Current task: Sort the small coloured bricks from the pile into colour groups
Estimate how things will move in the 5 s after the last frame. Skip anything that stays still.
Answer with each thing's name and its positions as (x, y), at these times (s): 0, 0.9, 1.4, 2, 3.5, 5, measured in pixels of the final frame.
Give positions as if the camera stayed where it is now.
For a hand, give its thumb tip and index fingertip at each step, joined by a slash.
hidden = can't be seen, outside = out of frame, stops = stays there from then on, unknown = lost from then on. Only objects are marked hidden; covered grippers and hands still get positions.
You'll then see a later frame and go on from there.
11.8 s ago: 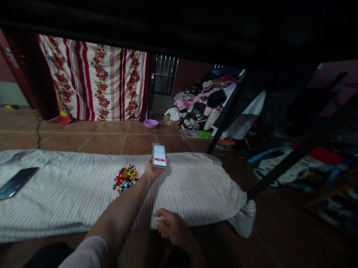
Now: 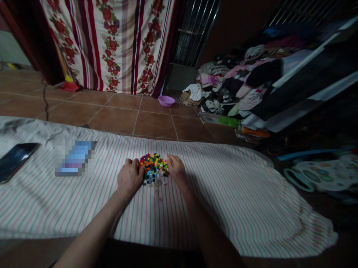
pile of small coloured bricks: (154, 169) (151, 170) (152, 175) (147, 173) stops
left hand: (142, 165)/(139, 163) (142, 164)/(147, 158) (139, 162)/(139, 157) (142, 174)/(144, 163) (143, 174)/(147, 162) (140, 169)/(146, 164)
right hand: (169, 158)/(166, 156) (157, 158)/(151, 156) (143, 153)/(146, 151) (153, 183)/(152, 166) (154, 175)/(148, 166) (156, 170)/(149, 168)

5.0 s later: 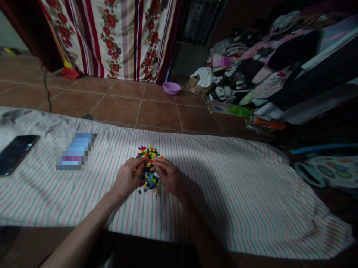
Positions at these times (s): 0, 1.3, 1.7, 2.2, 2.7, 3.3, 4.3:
left hand: (141, 165)/(148, 160) (147, 158)/(151, 152) (143, 177)/(152, 171) (142, 188)/(140, 164) (146, 183)/(146, 163) (145, 177)/(148, 159) (143, 188)/(144, 169)
right hand: (158, 166)/(151, 164) (157, 164)/(148, 156) (159, 185)/(158, 170) (158, 191)/(157, 166) (155, 181)/(152, 163) (156, 174)/(148, 164) (155, 186)/(151, 171)

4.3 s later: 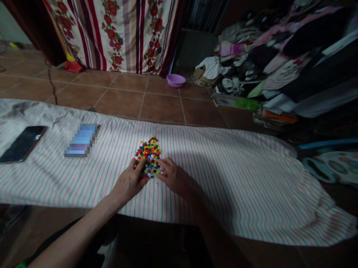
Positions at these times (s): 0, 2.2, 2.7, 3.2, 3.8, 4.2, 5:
left hand: (146, 177)/(146, 159) (134, 149)/(139, 143) (132, 151)/(138, 141) (133, 151)/(139, 148) (144, 181)/(142, 156) (145, 168)/(145, 159) (138, 168)/(147, 163)
right hand: (157, 175)/(153, 161) (162, 148)/(155, 135) (154, 151)/(142, 140) (152, 158)/(142, 152) (154, 183)/(153, 157) (154, 165)/(151, 154) (165, 165)/(153, 162)

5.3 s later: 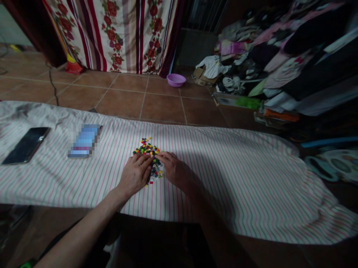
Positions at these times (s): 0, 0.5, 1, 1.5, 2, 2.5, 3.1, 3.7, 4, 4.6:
left hand: (150, 167)/(154, 159) (157, 171)/(157, 156) (161, 162)/(163, 149) (153, 166)/(154, 152) (158, 168)/(160, 155) (160, 167)/(162, 154) (163, 167)/(163, 154) (167, 169)/(166, 155) (166, 170)/(165, 156) (169, 164)/(168, 152)
right hand: (165, 164)/(153, 158) (166, 164)/(156, 157) (171, 160)/(163, 151) (173, 158)/(167, 151) (169, 160)/(164, 157) (167, 157)/(162, 154) (166, 158)/(163, 158) (168, 158)/(166, 158) (168, 158)/(165, 157) (173, 157)/(169, 158)

